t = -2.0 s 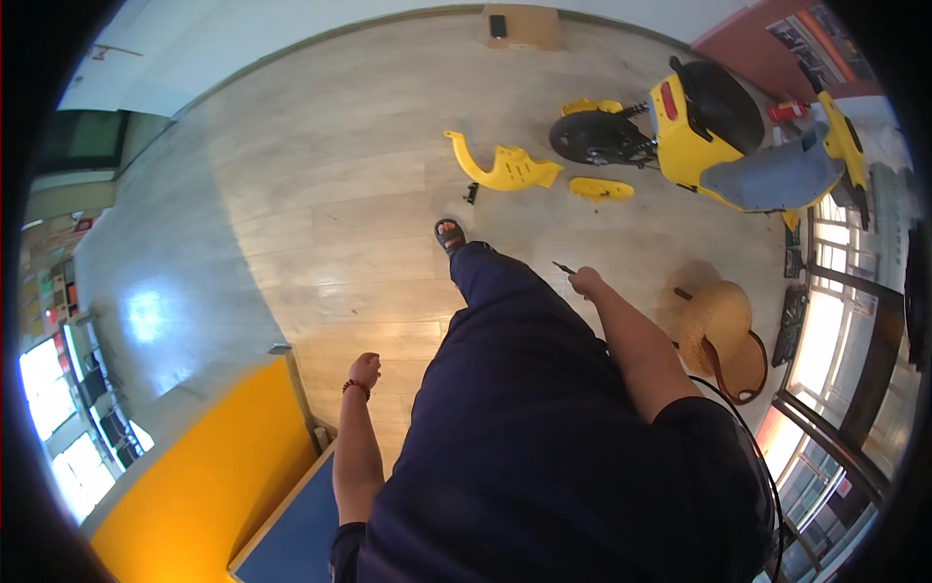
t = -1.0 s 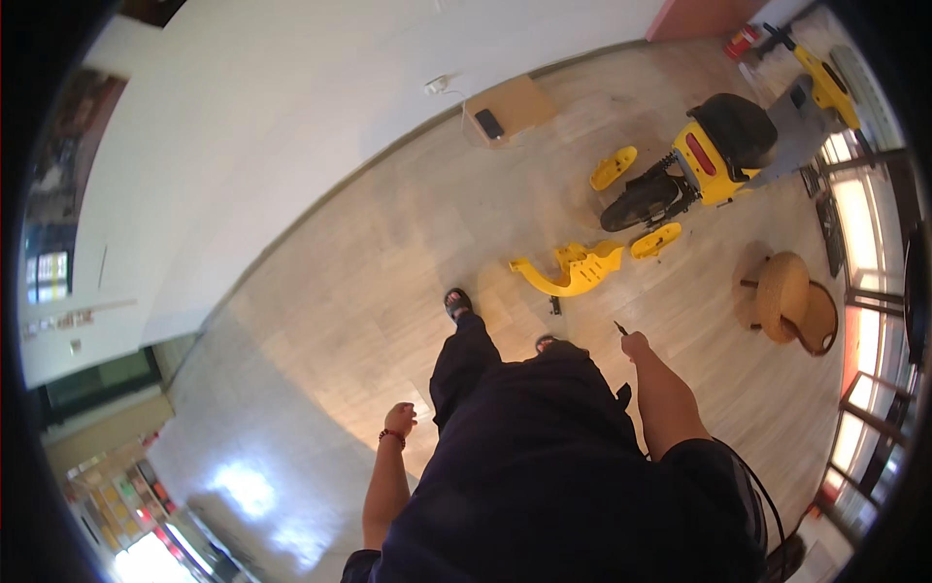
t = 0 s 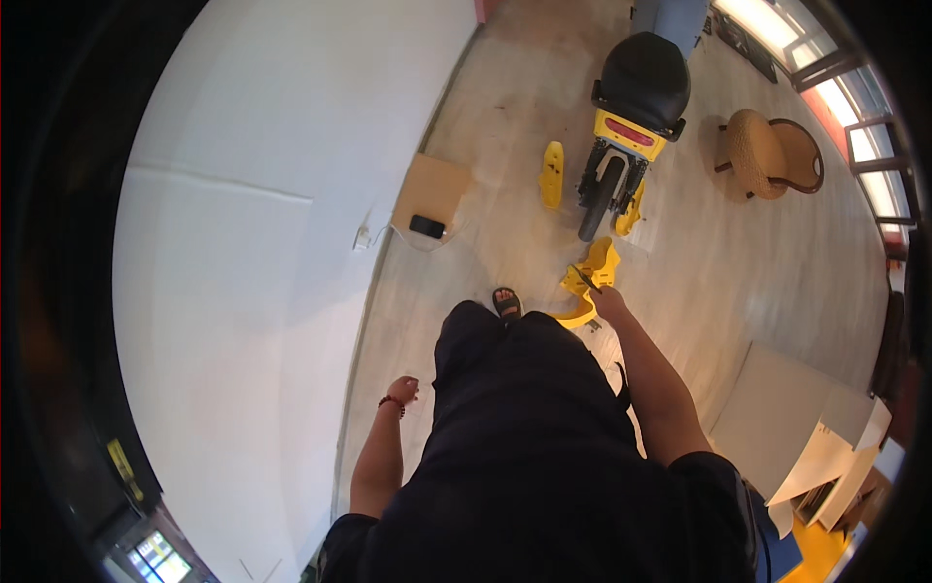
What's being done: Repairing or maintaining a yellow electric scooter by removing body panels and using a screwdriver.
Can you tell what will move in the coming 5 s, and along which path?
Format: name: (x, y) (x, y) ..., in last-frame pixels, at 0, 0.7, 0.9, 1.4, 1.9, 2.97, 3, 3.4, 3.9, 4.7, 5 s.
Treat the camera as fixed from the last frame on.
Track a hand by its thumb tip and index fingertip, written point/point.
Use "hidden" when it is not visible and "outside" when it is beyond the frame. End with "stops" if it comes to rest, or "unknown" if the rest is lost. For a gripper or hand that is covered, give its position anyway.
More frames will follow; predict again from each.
black-handled screwdriver: (590, 283) (648, 120) (638, 110) (658, 49) (673, 23) (674, 0) outside stops
left hand: (415, 382)/(418, 383) (390, 243)/(391, 247) (383, 246)/(381, 249) (401, 129)/(397, 135) outside outside outside outside stops
right hand: (590, 291)/(596, 296) (651, 135)/(637, 142) (642, 126)/(630, 129) (657, 59)/(645, 57) (673, 28)/(664, 27) outside/(663, 2) outside/(665, 2) outside/(669, 0) stops

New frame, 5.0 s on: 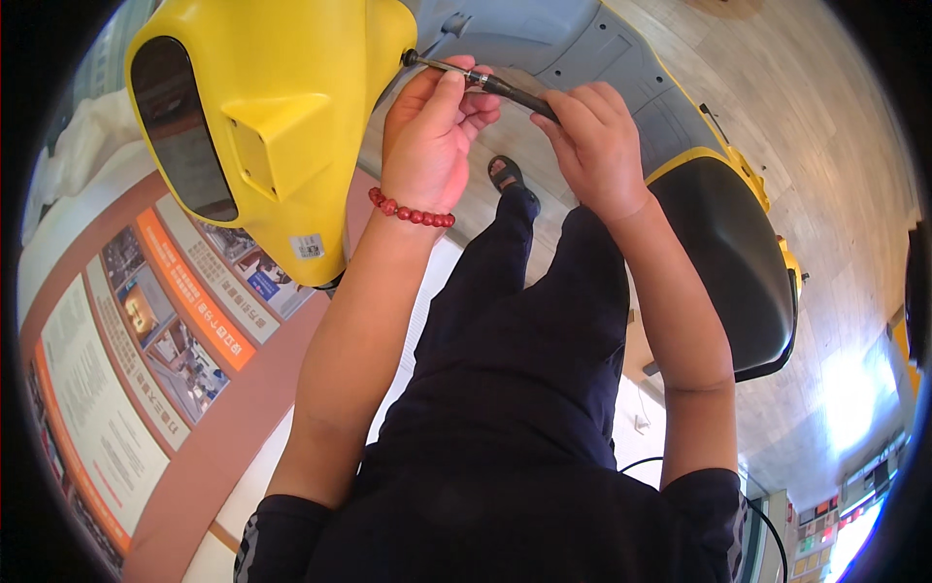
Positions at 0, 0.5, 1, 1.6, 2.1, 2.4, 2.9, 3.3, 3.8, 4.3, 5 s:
right hand: (540, 121)/(552, 107) (556, 99)/(537, 130) (548, 103)/(524, 114) (542, 109)/(519, 104) (541, 90)/(532, 115) (527, 95)/(524, 125) (540, 117)/(528, 100) (526, 109)/(531, 100) (538, 87)/(538, 99) (549, 88)/(539, 93) (536, 93)/(533, 113)

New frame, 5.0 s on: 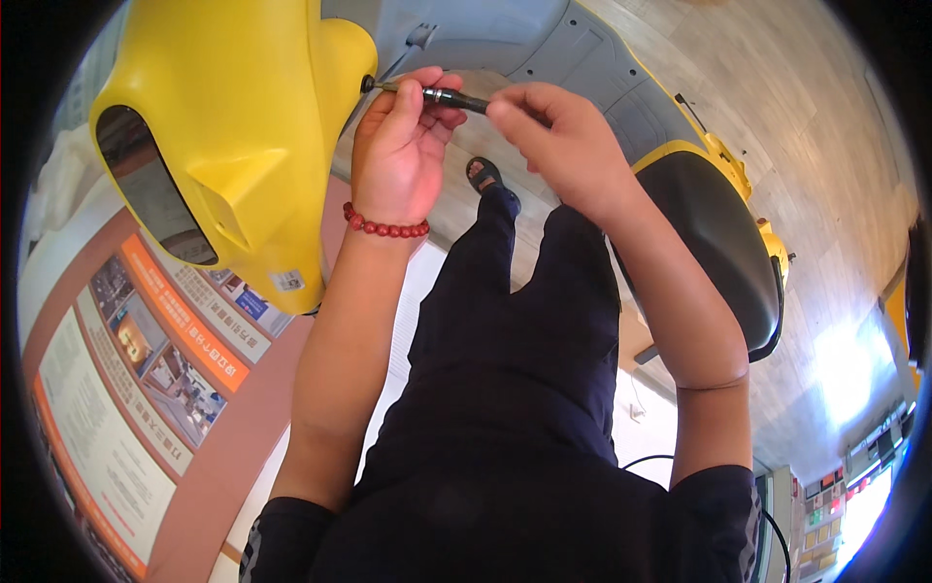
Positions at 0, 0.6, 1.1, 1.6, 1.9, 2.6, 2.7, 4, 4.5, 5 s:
right hand: (500, 102)/(499, 121) (498, 127)/(492, 111) (496, 143)/(509, 113) (500, 121)/(507, 105) (494, 115)/(480, 120) (486, 134)/(490, 105) (484, 130)/(485, 116) (490, 102)/(482, 129) (461, 133)/(491, 131) (460, 127)/(490, 128)

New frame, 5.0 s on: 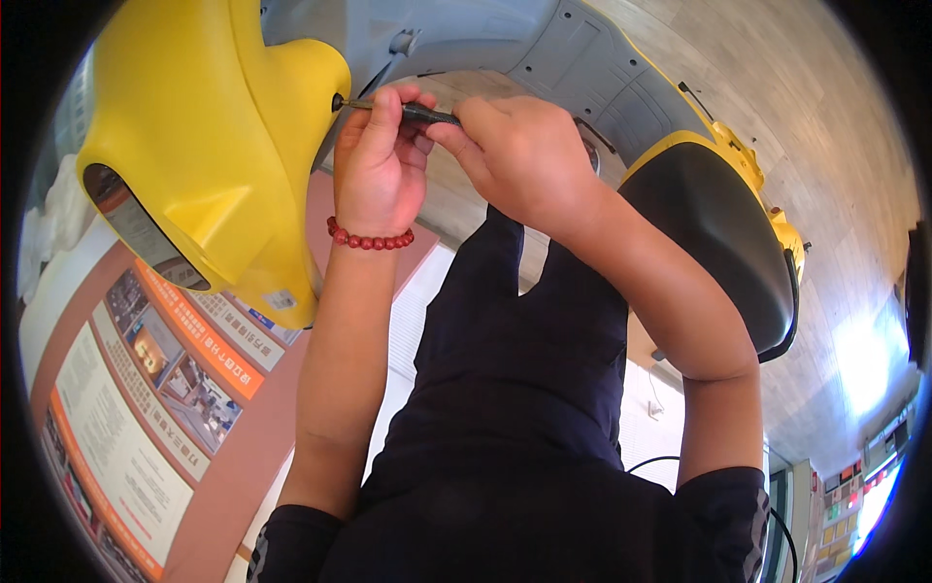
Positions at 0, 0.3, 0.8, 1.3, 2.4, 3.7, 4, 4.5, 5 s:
right hand: (443, 139)/(476, 136) (455, 104)/(456, 154) (447, 128)/(467, 129) (442, 106)/(462, 138) (431, 97)/(464, 145) (452, 121)/(478, 141) (449, 116)/(482, 132) (440, 112)/(477, 145) (443, 114)/(475, 145)

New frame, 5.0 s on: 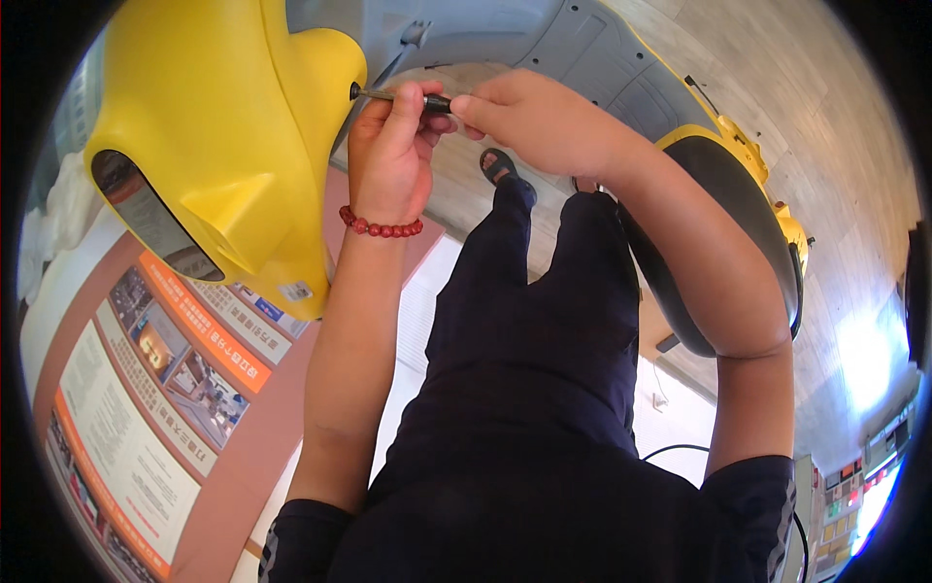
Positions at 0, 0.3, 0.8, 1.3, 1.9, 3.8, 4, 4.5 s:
black-handled screwdriver: (444, 105) (444, 103) (493, 162) (365, 325) (234, 308) (321, 243) (291, 231) (388, 275)
left hand: (405, 87)/(434, 90) (403, 84)/(431, 88) (468, 146)/(485, 148) (338, 315)/(353, 309) (219, 290)/(239, 285) (330, 255)/(334, 238) (306, 239)/(310, 224) (374, 351)/(395, 341)
right hand: (454, 106)/(485, 136) (453, 99)/(487, 137) (506, 154)/(514, 184) (405, 91)/(393, 72) (522, 124)/(509, 122) (621, 272)/(621, 276) (613, 283)/(612, 283) (610, 293)/(606, 293)

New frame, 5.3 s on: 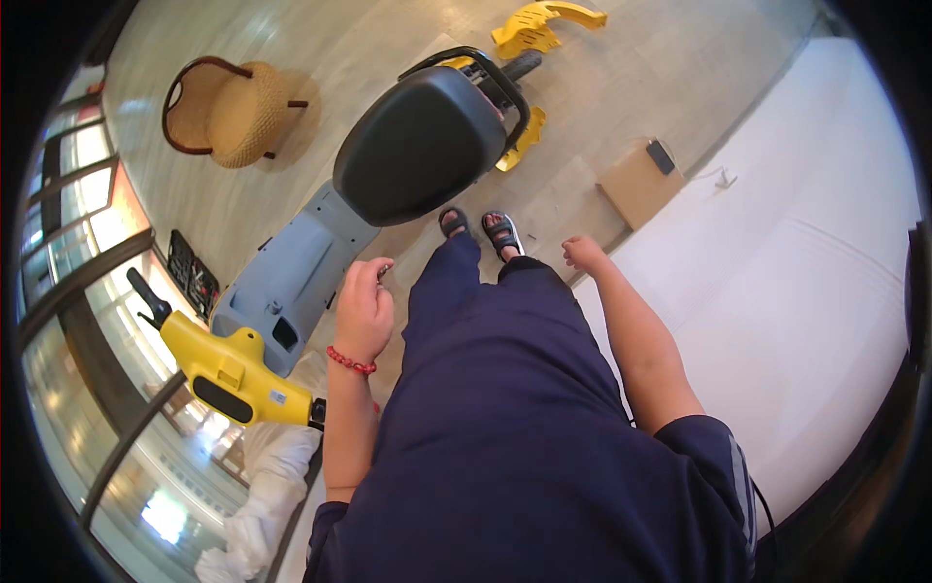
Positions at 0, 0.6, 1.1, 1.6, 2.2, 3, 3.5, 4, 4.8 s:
black-handled screwdriver: (383, 273) (432, 179) (436, 178) (431, 222) (462, 233) (472, 257) (398, 283) (394, 236) (421, 222)
left hand: (378, 291)/(387, 267) (414, 192)/(431, 178) (418, 191)/(433, 180) (420, 235)/(428, 224) (451, 244)/(455, 237) (462, 266)/(460, 264) (397, 292)/(397, 292) (394, 245)/(395, 241) (420, 229)/(418, 227)
right hand: (564, 246)/(562, 250) (570, 313)/(567, 315) (567, 308)/(562, 307) (576, 314)/(572, 315) (551, 371)/(548, 373) (565, 332)/(562, 333) (575, 314)/(575, 317) (559, 319)/(558, 319) (542, 342)/(537, 343)

